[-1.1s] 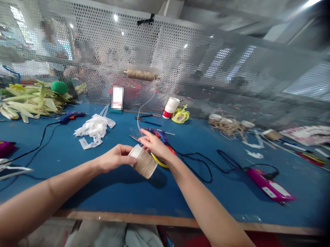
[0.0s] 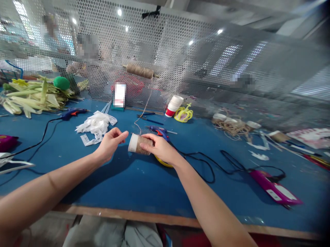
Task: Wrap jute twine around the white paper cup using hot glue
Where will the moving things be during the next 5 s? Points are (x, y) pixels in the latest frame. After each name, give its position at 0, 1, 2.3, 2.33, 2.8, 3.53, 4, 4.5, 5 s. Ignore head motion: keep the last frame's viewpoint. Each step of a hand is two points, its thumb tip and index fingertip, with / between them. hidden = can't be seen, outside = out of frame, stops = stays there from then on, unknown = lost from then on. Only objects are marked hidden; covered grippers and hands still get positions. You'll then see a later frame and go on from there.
twine-wrapped white paper cup: (140, 145) (140, 151) (142, 158) (142, 158) (143, 158) (141, 149) (136, 143) stops
blue hot glue gun: (161, 132) (161, 132) (161, 132) (161, 132) (161, 132) (169, 119) (160, 143) (156, 148) (156, 147)
left hand: (127, 131)/(122, 139) (138, 157)/(141, 153) (139, 160)/(138, 146) (139, 160)/(138, 145) (139, 159)/(139, 144) (137, 154)/(135, 147) (134, 150)/(135, 146) (132, 148)/(132, 145) (133, 149)/(134, 143)
right hand: (139, 145)/(139, 138) (140, 138)/(133, 136) (135, 142)/(136, 138) (135, 142)/(136, 138) (133, 141)/(137, 143) (165, 128)/(166, 125) (154, 150)/(156, 156) (153, 153)/(151, 155) (153, 151)/(153, 154)

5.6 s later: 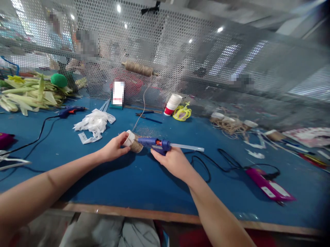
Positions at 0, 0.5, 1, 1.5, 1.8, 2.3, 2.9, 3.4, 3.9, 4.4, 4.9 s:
blue hot glue gun: (157, 144) (160, 142) (158, 144) (159, 144) (160, 141) (160, 140) (160, 140) (158, 144) (159, 141) (160, 125) (156, 126)
right hand: (154, 150)/(155, 158) (156, 147)/(159, 155) (154, 150)/(158, 159) (154, 150)/(156, 156) (155, 147)/(161, 157) (154, 146)/(161, 156) (154, 147)/(160, 157) (153, 151)/(157, 159) (154, 147)/(161, 157) (157, 128)/(159, 132) (156, 126)/(160, 127)

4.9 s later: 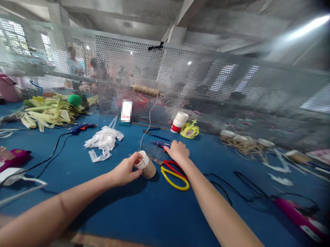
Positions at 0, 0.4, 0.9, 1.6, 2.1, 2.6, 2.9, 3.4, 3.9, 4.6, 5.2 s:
twine-wrapped white paper cup: (146, 165) (145, 167) (147, 164) (151, 171) (153, 171) (152, 170) (151, 166) (147, 163) (145, 164) (145, 166) (147, 175)
blue hot glue gun: (164, 145) (170, 152) stops
jute twine strand: (147, 130) (147, 130) (146, 134) (149, 138) (152, 139) (154, 138) (156, 137) (156, 138) (156, 138) (156, 138) (150, 139)
left hand: (141, 172)/(144, 164) (141, 172)/(143, 158) (144, 170)/(140, 144) (148, 176)/(146, 170) (149, 177)/(145, 171) (149, 177)/(146, 172) (147, 174)/(145, 169) (146, 174)/(148, 163) (145, 171)/(145, 165) (145, 173)/(146, 167) (146, 180)/(147, 176)
right hand: (164, 146)/(168, 147) (140, 153)/(143, 149) (150, 152)/(152, 155) (154, 153)/(156, 157) (153, 154)/(156, 159) (154, 152)/(155, 158) (156, 151)/(152, 160) (146, 171)/(146, 155) (144, 174)/(144, 158) (143, 173)/(143, 158) (149, 162)/(142, 157)

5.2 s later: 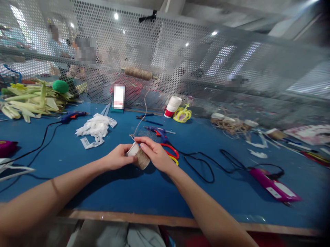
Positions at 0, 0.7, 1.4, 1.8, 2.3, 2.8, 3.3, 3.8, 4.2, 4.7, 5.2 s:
twine-wrapped white paper cup: (139, 156) (140, 160) (140, 160) (139, 158) (134, 144) stops
blue hot glue gun: (160, 132) (160, 132) (156, 130) (161, 130) (159, 141) (155, 148) (153, 150) (152, 150) (152, 151) (152, 151) (155, 147)
jute twine strand: (141, 121) (142, 122) (135, 117) stops
left hand: (138, 160)/(139, 156) (138, 161)/(135, 154) (140, 164)/(139, 157) (137, 163)/(138, 155) (133, 151)/(133, 144) (132, 149)/(131, 145) (132, 149)/(132, 144) stops
right hand: (141, 144)/(134, 140) (140, 146)/(135, 147) (156, 130)/(156, 128) (161, 134)/(162, 133) (154, 148)/(153, 148) (152, 152)/(152, 155) (152, 153)/(152, 156) (152, 154)/(149, 154) (152, 155)/(149, 155) (152, 155)/(150, 155) (153, 151)/(152, 153)

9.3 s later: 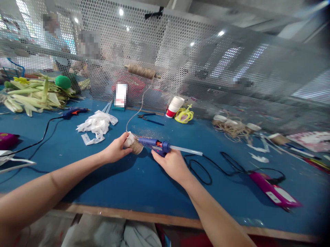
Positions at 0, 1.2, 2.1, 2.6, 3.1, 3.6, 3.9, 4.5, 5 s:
twine-wrapped white paper cup: (134, 143) (133, 144) (134, 144) (134, 144) (135, 144) (136, 145) (141, 150) (143, 155) (141, 152)
blue hot glue gun: (156, 145) (155, 147) (157, 144) (167, 128) (160, 129) stops
jute twine strand: (136, 115) (136, 115) (136, 115) (136, 115) (136, 115) (138, 118) (153, 126) (158, 124) (161, 124)
left hand: (132, 149)/(134, 139) (132, 150)/(132, 137) (132, 150)/(133, 138) (132, 150)/(133, 137) (132, 150)/(134, 137) (132, 153)/(139, 144) (137, 157)/(140, 131) (140, 159)/(143, 137) (138, 157)/(141, 136)
right hand: (154, 150)/(152, 152) (153, 152)/(153, 156) (154, 148)/(152, 151) (160, 132)/(162, 135) (157, 127)/(160, 133) (133, 124)/(132, 129) (159, 115)/(154, 120) (151, 137)/(146, 134) (147, 139)/(148, 136)

